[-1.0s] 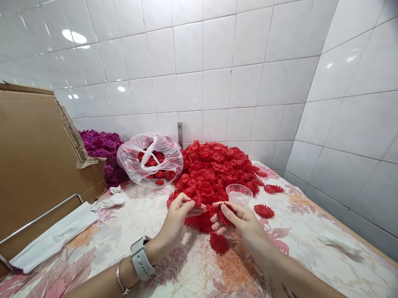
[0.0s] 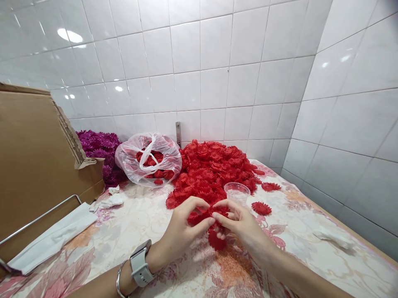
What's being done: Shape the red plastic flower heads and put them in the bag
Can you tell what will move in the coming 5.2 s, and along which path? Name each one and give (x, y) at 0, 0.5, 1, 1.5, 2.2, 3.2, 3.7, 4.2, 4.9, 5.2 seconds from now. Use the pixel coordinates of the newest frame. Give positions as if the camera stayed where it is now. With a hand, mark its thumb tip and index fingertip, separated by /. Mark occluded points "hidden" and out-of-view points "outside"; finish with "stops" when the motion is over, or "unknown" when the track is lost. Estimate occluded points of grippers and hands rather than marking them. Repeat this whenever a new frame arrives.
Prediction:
stack of red flower heads: (218, 215) (217, 215) (221, 216) (217, 212) (221, 212) (220, 217) (219, 222) (218, 223) (214, 225) (222, 215)
left hand: (212, 218)/(212, 211) (210, 220)/(214, 215) (219, 227)/(216, 224) (211, 213)/(204, 217) (193, 210)/(199, 207) (213, 218)/(213, 218) (216, 227)/(214, 226) (213, 219)/(211, 224) (214, 225)/(211, 227) (213, 215)/(207, 216)
right hand: (211, 211)/(213, 210) (212, 212)/(210, 208) (211, 213)/(210, 207) (211, 211)/(207, 203) (214, 208)/(211, 209) (211, 211)/(219, 232) (218, 223)/(226, 234) (212, 222)/(221, 234) (209, 226)/(216, 240) (212, 210)/(213, 227)

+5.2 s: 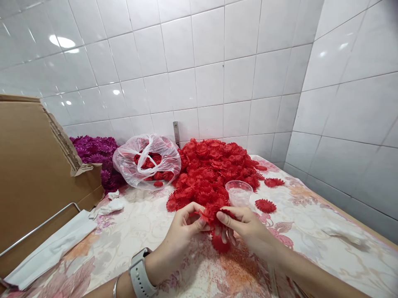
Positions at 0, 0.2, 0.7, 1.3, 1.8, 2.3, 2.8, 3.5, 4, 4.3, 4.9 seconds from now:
stack of red flower heads: (224, 217) (228, 209) (224, 215) (222, 226) (228, 213) (223, 217) (220, 227) (222, 222) (217, 223) (223, 226) (221, 215)
red plastic flower head: (207, 216) (199, 207) (204, 214) hidden hidden hidden hidden hidden hidden hidden hidden
left hand: (214, 218)/(208, 219) (201, 203)/(196, 206) (195, 214)/(205, 211) (212, 224)/(214, 229) (197, 202)/(194, 209) (210, 216)/(212, 216) (214, 227)/(217, 231) (222, 232)/(217, 230) (216, 222)/(216, 239) (211, 223)/(204, 237) (190, 211)/(194, 205)
right hand: (213, 212)/(215, 230) (219, 201)/(218, 217) (212, 211)/(220, 229) (212, 228)/(226, 238) (216, 202)/(221, 221) (213, 212)/(224, 232) (213, 228)/(222, 238) (211, 215)/(231, 234) (212, 212)/(221, 236) (215, 211)/(212, 242) (215, 208)/(218, 223)

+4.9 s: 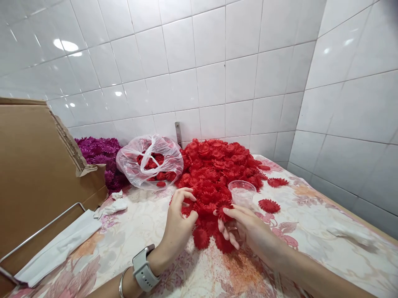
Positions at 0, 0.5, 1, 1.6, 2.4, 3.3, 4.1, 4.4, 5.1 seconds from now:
stack of red flower heads: (225, 214) (223, 222) (226, 226) (227, 216) (224, 219) (222, 221) (225, 224) (225, 229) (231, 211)
left hand: (194, 211)/(197, 204) (216, 222)/(215, 221) (220, 225)/(219, 225) (194, 210)/(197, 200) (202, 216)/(212, 216) (206, 218)/(215, 219) (217, 223)/(217, 224) (219, 226)/(220, 230) (198, 201)/(199, 208)
right hand: (218, 208)/(222, 223) (214, 222)/(222, 240) (217, 226)/(234, 238) (221, 210)/(223, 225) (220, 217)/(220, 228) (219, 221)/(216, 232) (219, 224)/(225, 239) (217, 230)/(227, 242) (224, 203)/(229, 221)

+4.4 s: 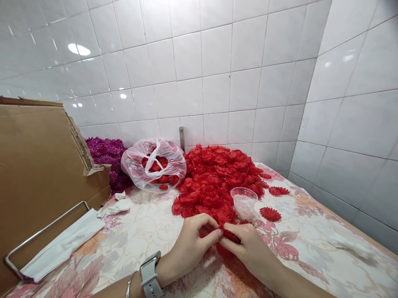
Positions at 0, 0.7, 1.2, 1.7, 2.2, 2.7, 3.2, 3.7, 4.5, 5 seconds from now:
stack of red flower heads: (228, 234) (234, 217) (227, 222) (226, 228) (223, 226) (236, 215) (233, 219) (226, 228) (222, 229) (232, 216)
red plastic flower head: hidden (201, 212) (207, 223) hidden hidden hidden hidden hidden hidden hidden
red plastic flower head: hidden hidden hidden hidden (214, 221) (182, 195) hidden hidden hidden hidden
red plastic flower head: hidden hidden hidden hidden hidden hidden hidden hidden (216, 226) (186, 201)
left hand: (222, 231)/(222, 235) (202, 206)/(202, 213) (215, 224)/(219, 223) (218, 226)/(221, 231) (212, 220)/(216, 225) (185, 196)/(185, 197) (199, 212)/(206, 208) (216, 226)/(221, 229) (219, 226)/(218, 230) (191, 201)/(191, 193)
right hand: (219, 235)/(229, 247) (227, 209)/(231, 227) (222, 220)/(226, 234) (220, 228)/(228, 244) (217, 225)/(224, 240) (230, 210)/(236, 229) (226, 216)/(234, 232) (223, 227)/(227, 241) (218, 230)/(229, 246) (225, 211)/(225, 224)

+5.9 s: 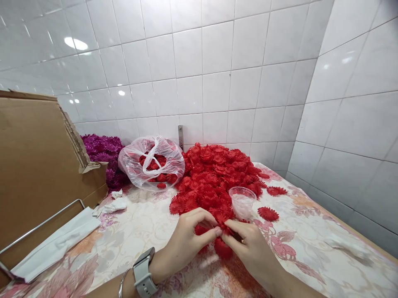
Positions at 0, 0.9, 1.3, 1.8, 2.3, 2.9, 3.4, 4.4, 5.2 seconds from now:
stack of red flower heads: (226, 229) (224, 219) (234, 214) (228, 218) (226, 225) (224, 220) (229, 218) (224, 230) (227, 215)
red plastic flower head: hidden (210, 215) (185, 201) hidden hidden hidden hidden hidden hidden
red plastic flower head: hidden hidden hidden hidden hidden hidden hidden (218, 224) (210, 213)
left hand: (221, 229)/(221, 231) (211, 212)/(213, 216) (189, 196)/(192, 203) (207, 215)/(211, 214) (221, 229)/(219, 232) (215, 215)/(213, 220) (204, 216)/(207, 207) (222, 228)/(220, 232) (201, 209)/(203, 206)
right hand: (222, 230)/(233, 245) (221, 216)/(220, 230) (229, 209)/(227, 224) (223, 215)/(228, 229) (220, 226)/(234, 239) (221, 219)/(218, 228) (223, 212)/(223, 222) (217, 229)/(231, 247) (227, 214)/(218, 213)

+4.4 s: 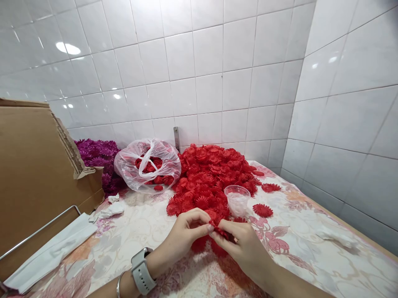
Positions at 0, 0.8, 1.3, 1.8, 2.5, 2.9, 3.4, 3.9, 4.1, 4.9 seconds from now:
stack of red flower heads: (219, 228) (222, 214) (218, 220) (218, 230) (220, 218) (222, 217) (219, 229) (217, 223) (228, 213) (221, 227)
red plastic flower head: (213, 223) (206, 213) hidden hidden hidden hidden hidden hidden hidden hidden
red plastic flower head: hidden hidden hidden hidden (188, 204) (203, 211) hidden hidden hidden hidden
red plastic flower head: hidden hidden hidden hidden hidden hidden hidden (208, 217) (193, 207) hidden
left hand: (217, 227)/(215, 230) (197, 209)/(198, 206) (212, 225)/(216, 225) (215, 226)/(217, 232) (192, 197)/(188, 206) (200, 211)/(201, 204) (216, 231)/(217, 230) (212, 217)/(208, 224) (197, 201)/(193, 208) (216, 228)/(218, 230)
right hand: (212, 228)/(226, 245) (222, 213)/(213, 212) (219, 223)/(219, 236) (215, 232)/(228, 241) (217, 211)/(217, 222) (217, 214)/(217, 227) (217, 232)/(226, 242) (212, 222)/(213, 238) (220, 208)/(220, 221) (216, 227)/(223, 240)

